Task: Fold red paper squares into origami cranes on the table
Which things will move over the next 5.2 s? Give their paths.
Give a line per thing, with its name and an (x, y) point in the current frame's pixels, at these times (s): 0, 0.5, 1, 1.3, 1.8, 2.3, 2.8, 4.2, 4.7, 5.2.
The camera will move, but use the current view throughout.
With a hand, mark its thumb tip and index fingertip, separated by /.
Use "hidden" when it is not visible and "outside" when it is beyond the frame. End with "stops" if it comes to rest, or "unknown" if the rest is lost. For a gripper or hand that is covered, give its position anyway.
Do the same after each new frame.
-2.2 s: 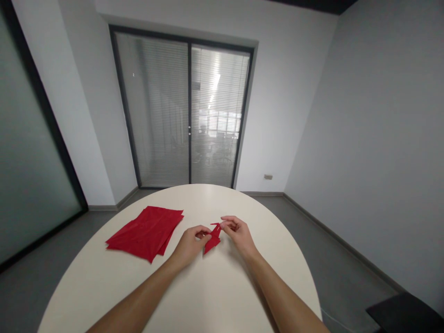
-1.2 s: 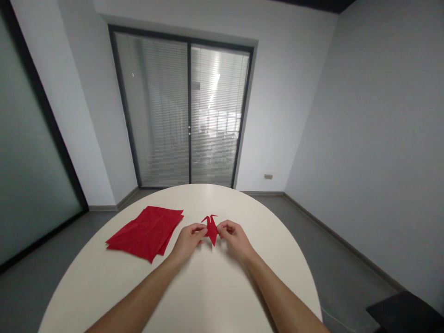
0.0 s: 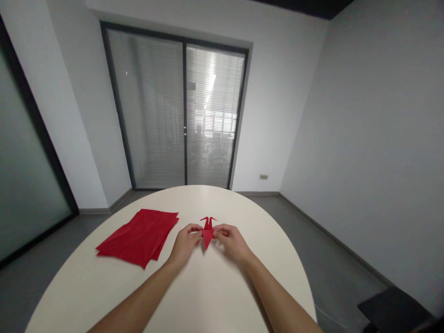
red origami crane: (207, 233) (208, 230) (231, 206) stops
red paper square: (139, 235) (139, 235) (139, 235) (139, 235) (139, 235) (139, 233) (141, 231) (205, 263) (200, 256) (203, 254)
left hand: (205, 230)/(202, 229) (205, 227)/(201, 225) (209, 242)/(213, 233) (210, 238)/(214, 231) (210, 235)/(213, 230) (175, 236)/(168, 233) (170, 228)/(169, 236) (202, 255)/(201, 240) (190, 245)/(190, 233) (196, 245)/(194, 232)
right hand: (212, 234)/(210, 231) (209, 231)/(213, 223) (231, 205)/(234, 205) (234, 205)/(234, 203) (236, 211)/(243, 200) (244, 240)/(246, 227) (243, 242)/(244, 230) (206, 255)/(204, 239) (195, 248)/(197, 234) (205, 243)/(206, 230)

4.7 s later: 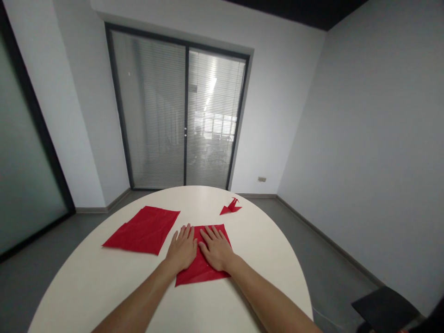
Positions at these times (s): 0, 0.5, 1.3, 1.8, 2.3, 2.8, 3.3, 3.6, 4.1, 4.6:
red paper square: (201, 253) (205, 250) (201, 243) (202, 241) (202, 239) (203, 235) (206, 232) (204, 233) (207, 238) (203, 241)
left hand: (195, 240)/(194, 229) (200, 239)/(198, 228) (196, 248)/(198, 231) (198, 265)/(199, 238) (189, 265)/(198, 242) (191, 243)/(193, 245) (189, 228)/(184, 239) (186, 228)/(184, 222) (203, 247)/(201, 231) (200, 246)/(199, 232)
right hand: (200, 242)/(200, 230) (209, 238)/(209, 226) (207, 248)/(207, 231) (205, 263)/(202, 239) (208, 258)/(205, 241) (222, 251)/(214, 243) (222, 234)/(218, 233) (221, 231)/(220, 226) (220, 232)/(223, 216) (203, 246)/(207, 230)

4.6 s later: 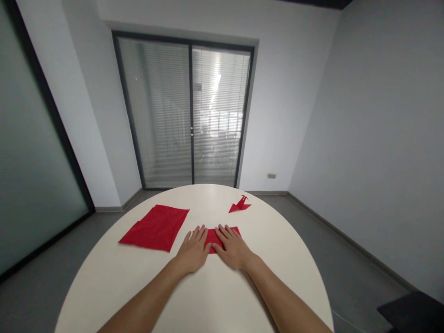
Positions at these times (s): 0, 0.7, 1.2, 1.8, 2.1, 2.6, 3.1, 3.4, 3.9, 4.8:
red paper square: (212, 240) (217, 241) (213, 238) (215, 237) (215, 233) (214, 231) (215, 240) (212, 251) (216, 245) (215, 234)
left hand: (210, 244)/(208, 230) (213, 247)/(214, 233) (216, 249)/(210, 231) (215, 248)/(215, 237) (213, 240)/(213, 238) (205, 224)/(206, 226) (199, 227)/(199, 221) (200, 227)/(198, 233) (207, 244)/(214, 238) unknown
right hand: (212, 244)/(216, 229) (219, 243)/(224, 226) (218, 250)/(215, 234) (220, 249)/(215, 235) (221, 244)/(216, 236) (230, 225)/(229, 228) (233, 226)/(231, 222) (218, 243)/(213, 239) (219, 248)/(213, 241) (220, 254)/(218, 241)

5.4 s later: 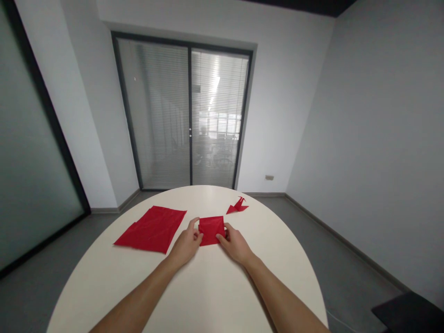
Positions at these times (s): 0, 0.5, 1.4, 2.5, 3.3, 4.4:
red paper square: (211, 230) (211, 237) (214, 238) (212, 238) (210, 243) (209, 246)
left hand: (202, 233)/(201, 219) (207, 244)/(209, 231) (210, 247)/(214, 237) (211, 252)/(214, 243) (203, 239)/(204, 239) (201, 239)/(210, 233)
right hand: (218, 234)/(217, 228) (216, 238)/(214, 224) (220, 244)/(215, 229) (216, 250)/(211, 243) (220, 241)/(218, 242) (216, 241)/(209, 238)

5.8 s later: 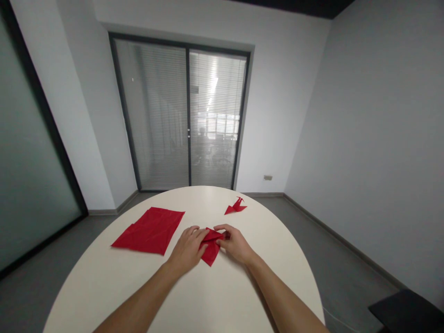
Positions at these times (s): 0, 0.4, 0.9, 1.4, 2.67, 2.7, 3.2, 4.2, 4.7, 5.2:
red paper square: (212, 245) (209, 249) (214, 236) (210, 238) (216, 244) (216, 244) (211, 247) (206, 243) stops
left hand: (204, 243)/(211, 231) (203, 238)/(210, 235) (197, 228)/(203, 223) (197, 240)/(205, 238) (206, 248)/(214, 241) (206, 248)/(213, 240) (205, 246)/(213, 237) (207, 251)/(208, 233) (205, 245)/(208, 236) (208, 251)/(212, 244)
right hand: (218, 242)/(214, 230) (217, 242)/(212, 226) (222, 230)/(215, 227) (220, 242)/(214, 242) (224, 239)/(223, 220) (223, 239)/(221, 223) (218, 250)/(208, 245) (207, 260)/(210, 237) (215, 244)/(211, 246) (213, 248)/(209, 247)

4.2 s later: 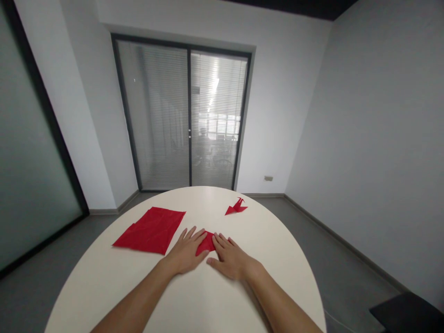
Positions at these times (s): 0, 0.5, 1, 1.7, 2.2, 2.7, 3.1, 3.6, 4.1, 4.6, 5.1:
red paper square: (207, 243) (208, 241) (207, 242) (208, 242) (208, 240) (204, 240) (199, 242) (201, 247) (205, 248) (207, 244) (209, 244)
left hand: (208, 251)/(209, 233) (207, 245)/(209, 236) (209, 251)/(213, 244) (207, 245)/(209, 247) (201, 230)/(205, 231) (195, 225)/(198, 224) (191, 227)/(194, 225) (197, 235)/(199, 228) (201, 243)/(203, 231) (204, 248)/(206, 234) (204, 247)/(212, 238)
right hand: (208, 259)/(211, 237) (217, 244)/(212, 246) (214, 248)/(210, 247) (216, 247)/(210, 246) (217, 238)/(221, 218) (217, 242)/(208, 226) (212, 251)/(200, 240) (207, 251)/(202, 237) (211, 251)/(204, 236) (208, 256)/(208, 235) (212, 252)/(210, 235)

